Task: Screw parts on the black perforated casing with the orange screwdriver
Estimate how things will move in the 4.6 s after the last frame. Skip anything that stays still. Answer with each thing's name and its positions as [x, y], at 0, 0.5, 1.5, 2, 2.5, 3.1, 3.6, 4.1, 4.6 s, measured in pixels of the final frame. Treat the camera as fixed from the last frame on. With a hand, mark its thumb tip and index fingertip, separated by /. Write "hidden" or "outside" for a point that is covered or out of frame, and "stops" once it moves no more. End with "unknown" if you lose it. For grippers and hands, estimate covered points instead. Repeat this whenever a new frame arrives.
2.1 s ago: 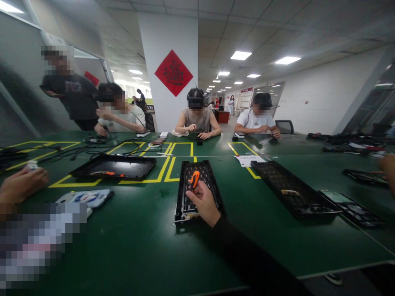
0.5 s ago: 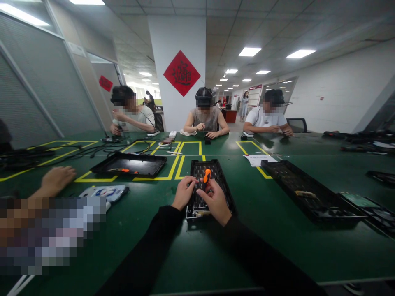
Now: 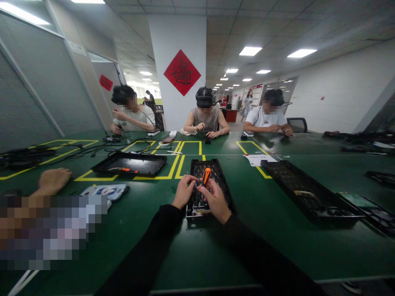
left hand: [194, 181]/[198, 181] [194, 181]/[198, 182] [195, 181]/[198, 182] [195, 182]/[198, 183] [195, 182]/[198, 183] [195, 181]/[198, 182] [195, 181]/[198, 183] [196, 181]/[199, 183] [198, 212]/[197, 209]

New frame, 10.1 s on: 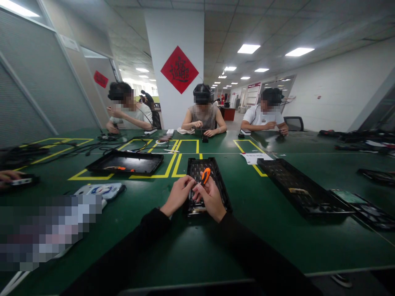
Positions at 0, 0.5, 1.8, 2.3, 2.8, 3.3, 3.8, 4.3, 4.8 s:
orange and black screwdriver: [204, 178] [204, 178] [201, 177] [201, 177] [194, 171] [185, 165] stops
left hand: [194, 181]/[195, 186] [196, 200]/[198, 203] [197, 202]/[193, 201] [197, 203]/[195, 202] [194, 196]/[193, 198] [189, 187]/[190, 189] stops
right hand: [198, 186]/[200, 176] [199, 185]/[200, 174] [195, 188]/[197, 181] [197, 187]/[195, 183] [197, 187]/[195, 179] [193, 209]/[191, 210] [193, 211]/[193, 211] [195, 211]/[192, 211] [195, 212]/[194, 213]

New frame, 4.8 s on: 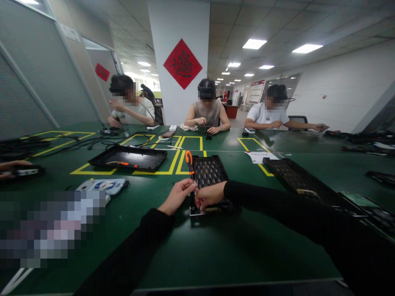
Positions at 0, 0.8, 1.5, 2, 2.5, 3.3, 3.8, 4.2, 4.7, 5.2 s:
orange and black screwdriver: [190, 163] [216, 170] [216, 175] [215, 175] [215, 175] [215, 175] [218, 177] [218, 177] [218, 177] [222, 177]
left hand: [196, 185]/[197, 187] [197, 185]/[197, 179] [192, 182]/[195, 173] [191, 182]/[196, 176] [191, 182]/[196, 176] [191, 182]/[196, 176] [193, 184]/[197, 183] stops
right hand: [202, 211]/[201, 212] [209, 176]/[205, 177] [209, 182]/[209, 182] [208, 182]/[208, 183] [208, 182]/[207, 182] [209, 180]/[207, 182] [207, 185]/[208, 180] [208, 184]/[209, 175] [208, 185]/[212, 172] [213, 182]/[212, 176]

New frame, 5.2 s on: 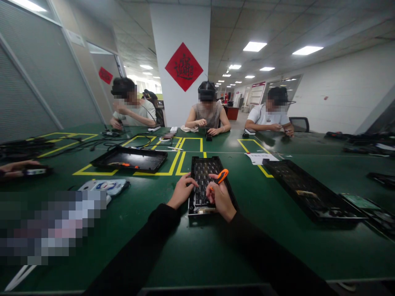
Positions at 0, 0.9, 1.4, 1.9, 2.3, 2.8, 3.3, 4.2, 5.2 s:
orange and black screwdriver: [221, 178] [217, 174] [216, 175] [213, 175] [211, 176] [207, 175] [209, 177] [208, 175] [232, 174]
left hand: [192, 185]/[198, 186] [205, 195]/[204, 199] [194, 179]/[187, 185] [194, 184]/[187, 188] stops
right hand: [212, 182]/[211, 177] [209, 180]/[208, 178] [211, 179]/[205, 179] [208, 182]/[203, 178] [203, 186]/[202, 178] [204, 186]/[201, 180] [202, 188]/[201, 179] [204, 186]/[203, 178] [227, 173]/[226, 174]

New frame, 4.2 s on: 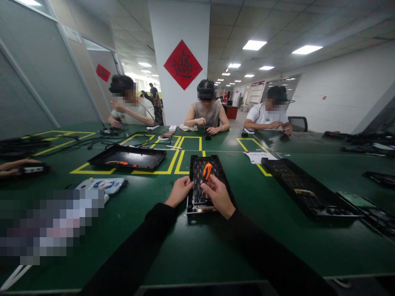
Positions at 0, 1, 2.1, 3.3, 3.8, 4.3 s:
orange and black screwdriver: [206, 173] [231, 173] stops
right hand: [203, 185]/[201, 177] [225, 172]/[225, 173] stops

